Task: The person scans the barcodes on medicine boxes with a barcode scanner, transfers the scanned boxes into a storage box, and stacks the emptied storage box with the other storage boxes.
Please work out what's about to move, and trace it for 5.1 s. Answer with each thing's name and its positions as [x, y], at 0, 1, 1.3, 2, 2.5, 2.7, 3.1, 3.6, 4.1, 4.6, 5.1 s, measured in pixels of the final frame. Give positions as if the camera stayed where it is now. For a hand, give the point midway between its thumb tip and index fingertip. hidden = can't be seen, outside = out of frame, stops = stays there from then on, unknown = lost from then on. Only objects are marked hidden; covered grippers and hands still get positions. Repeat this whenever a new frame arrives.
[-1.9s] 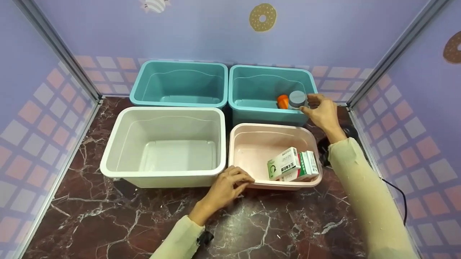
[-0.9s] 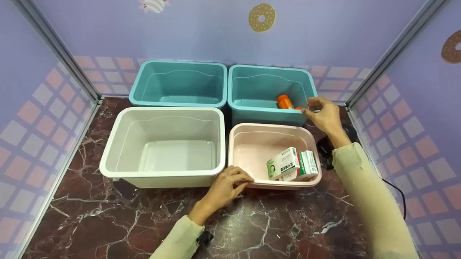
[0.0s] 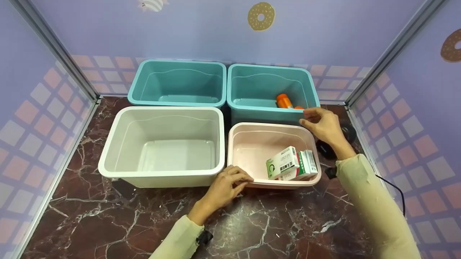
white and light green medicine box: [282, 163] [282, 163] [282, 163] [280, 165] [279, 166] [279, 167] [280, 168] [280, 170] [282, 166] [283, 159] [289, 150]
right hand: [299, 114] [293, 134] [290, 139] [283, 146] [281, 150] [282, 152] [282, 154] [282, 157] [284, 151] [289, 145] [295, 137]

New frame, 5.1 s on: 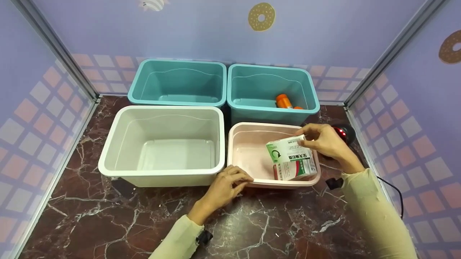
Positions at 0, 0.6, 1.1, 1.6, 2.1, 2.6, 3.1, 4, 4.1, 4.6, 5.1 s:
white and light green medicine box: [289, 150] [296, 142] [302, 140] [312, 138] [323, 137] [335, 137] [341, 140] [338, 148] [337, 149] [334, 154] [334, 155]
right hand: [295, 137] [304, 131] [314, 128] [324, 126] [337, 126] [351, 128] [357, 132] [353, 142] [352, 143] [348, 147] [348, 146]

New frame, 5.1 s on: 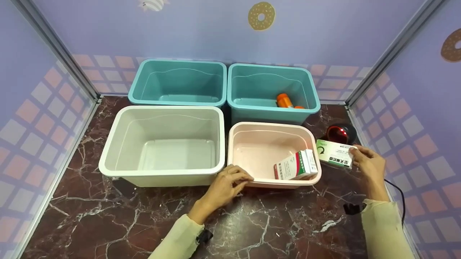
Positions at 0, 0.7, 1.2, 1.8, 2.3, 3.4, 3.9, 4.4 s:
white and light green medicine box: [335, 154] [339, 143] [339, 137] [327, 129] [316, 123] [287, 112] [275, 109] [261, 102]
right hand: [349, 145] [354, 135] [354, 128] [344, 118] [333, 112] [301, 99] [288, 96] [274, 89]

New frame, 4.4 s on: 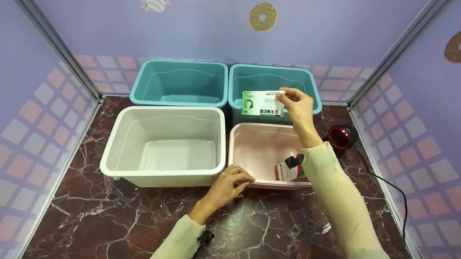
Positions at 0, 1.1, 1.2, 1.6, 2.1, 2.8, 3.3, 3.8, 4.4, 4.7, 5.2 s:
white and light green medicine box: [262, 103] [244, 93] [243, 93] [238, 92] [233, 91] [223, 93] [221, 93] [210, 99] hidden hidden hidden
right hand: [275, 90] [256, 81] [254, 81] [250, 80] [246, 79] [234, 85] [230, 85] [228, 89] [234, 93] [238, 96] [245, 101]

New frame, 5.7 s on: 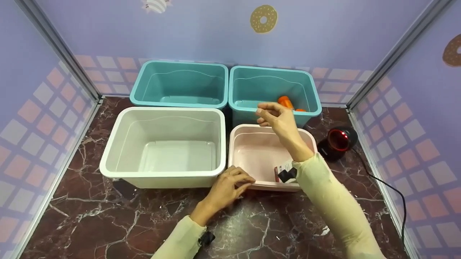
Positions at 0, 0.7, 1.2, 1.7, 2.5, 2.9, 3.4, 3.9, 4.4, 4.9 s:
right hand: [254, 106] [275, 115] [290, 124] [299, 137] [304, 148] [306, 156] [304, 159] [295, 159] [290, 161] [288, 162]

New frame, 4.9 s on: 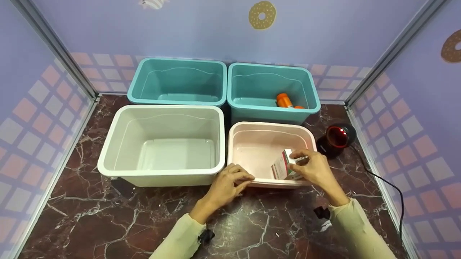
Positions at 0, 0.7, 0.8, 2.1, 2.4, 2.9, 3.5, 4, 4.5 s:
white medicine box with red and dark green stripes: [283, 165] [278, 165] [278, 165] [288, 151] [292, 148] [301, 146] [317, 141] [331, 138] [343, 138]
right hand: [287, 159] [284, 156] [283, 157] [300, 146] [304, 144] [314, 142] [331, 139] [345, 137] [357, 137]

